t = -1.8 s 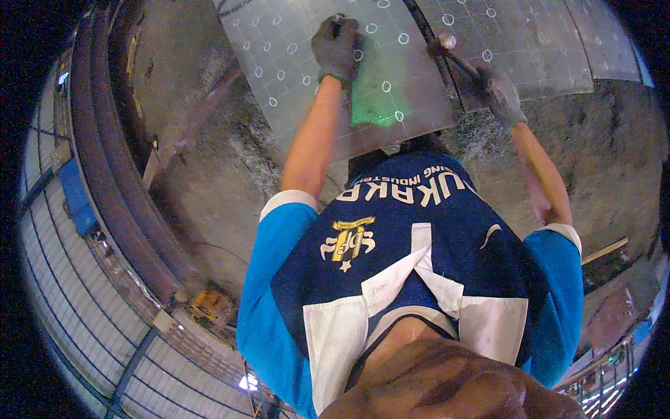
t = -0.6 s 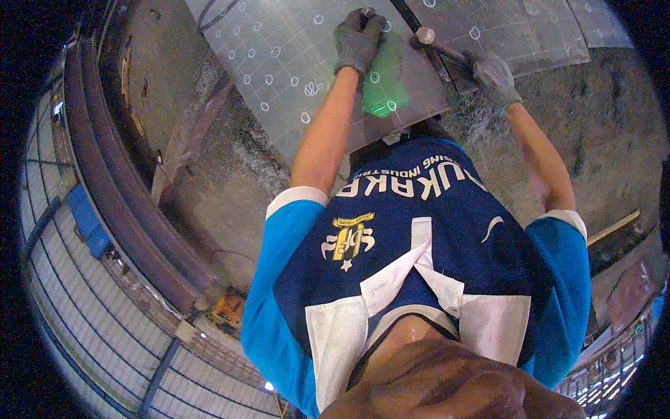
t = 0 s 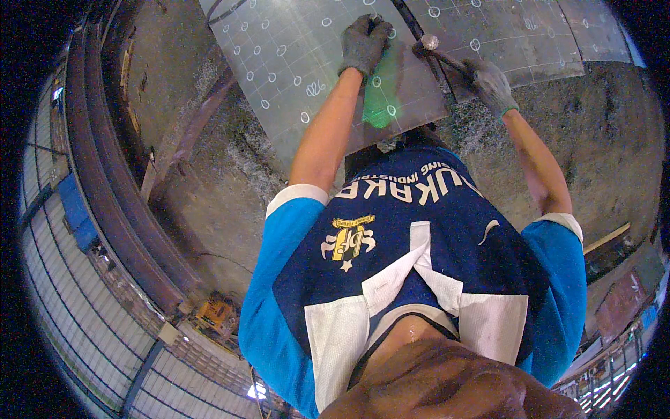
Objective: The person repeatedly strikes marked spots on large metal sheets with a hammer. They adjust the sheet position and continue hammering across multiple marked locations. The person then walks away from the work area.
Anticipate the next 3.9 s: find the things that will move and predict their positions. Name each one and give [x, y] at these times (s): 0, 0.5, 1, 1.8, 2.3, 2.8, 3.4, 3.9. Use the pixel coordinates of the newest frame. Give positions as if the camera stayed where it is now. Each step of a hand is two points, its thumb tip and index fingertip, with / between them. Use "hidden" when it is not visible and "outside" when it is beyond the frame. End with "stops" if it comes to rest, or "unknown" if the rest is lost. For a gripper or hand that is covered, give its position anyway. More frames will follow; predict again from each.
short-handled steel hammer: [442, 54] [460, 12] [445, 21] [430, 57] [431, 57] [393, 38] [417, 47] [419, 125]
small steel center punch: [375, 21] [379, 22] [362, 23] [322, 45] [324, 44] [329, 44] [331, 47] hidden
left hand: [389, 27]/[381, 25] [391, 29]/[380, 22] [375, 29]/[364, 21] [339, 49]/[335, 45] [335, 45]/[335, 40] [341, 45]/[336, 42] [338, 48]/[338, 46] [366, 139]/[362, 139]
right hand: [474, 73]/[468, 64] [456, 8]/[443, 5] [464, 53]/[464, 50] [466, 76]/[459, 64] [475, 80]/[463, 65] [432, 55]/[428, 47] [439, 71]/[441, 73] [486, 200]/[486, 203]

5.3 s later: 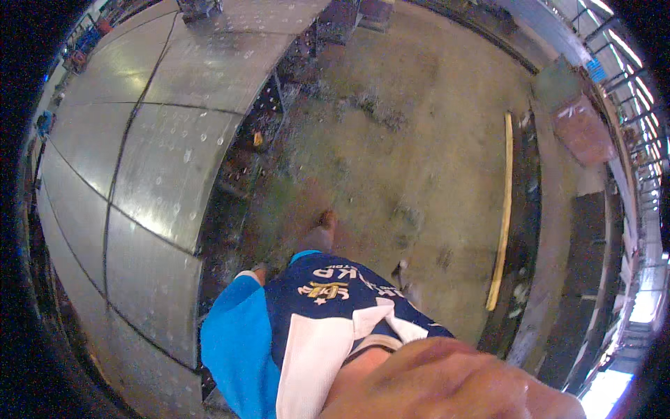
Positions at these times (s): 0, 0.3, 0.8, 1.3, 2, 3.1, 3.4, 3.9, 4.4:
short-handled steel hammer: [402, 274] [410, 262] [424, 239] [438, 214] hidden [403, 9] outside stops
small steel center punch: hidden hidden hidden hidden hidden [363, 48] [369, 15] hidden hidden
left hand: [279, 264]/[268, 263] [307, 199]/[296, 196] [342, 149]/[331, 149] [292, 194]/[289, 195] [258, 187]/[256, 182] [362, 40]/[363, 43] [375, 14]/[371, 15] [390, 7]/[384, 8] [355, 16]/[354, 18]
right hand: [402, 289]/[404, 289] [412, 289]/[413, 290] [426, 263]/[427, 264] [430, 231]/[431, 231] [393, 298]/[396, 296] [414, 11]/[415, 13] [428, 63]/[430, 68] [427, 123]/[425, 130] [426, 79]/[422, 85]

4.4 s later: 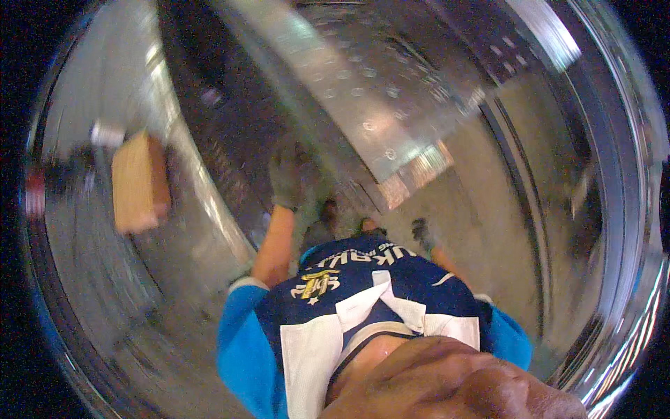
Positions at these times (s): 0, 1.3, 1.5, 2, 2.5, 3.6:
left hand: [293, 144]/[297, 135] [295, 374]/[300, 377] [307, 382]/[314, 380] [276, 382]/[281, 384] [222, 394]/[219, 392] outside
right hand: [416, 219]/[409, 220] [332, 256]/[336, 255] [313, 269]/[318, 266] [251, 296]/[257, 291] [208, 381]/[211, 376] [160, 403]/[158, 400]

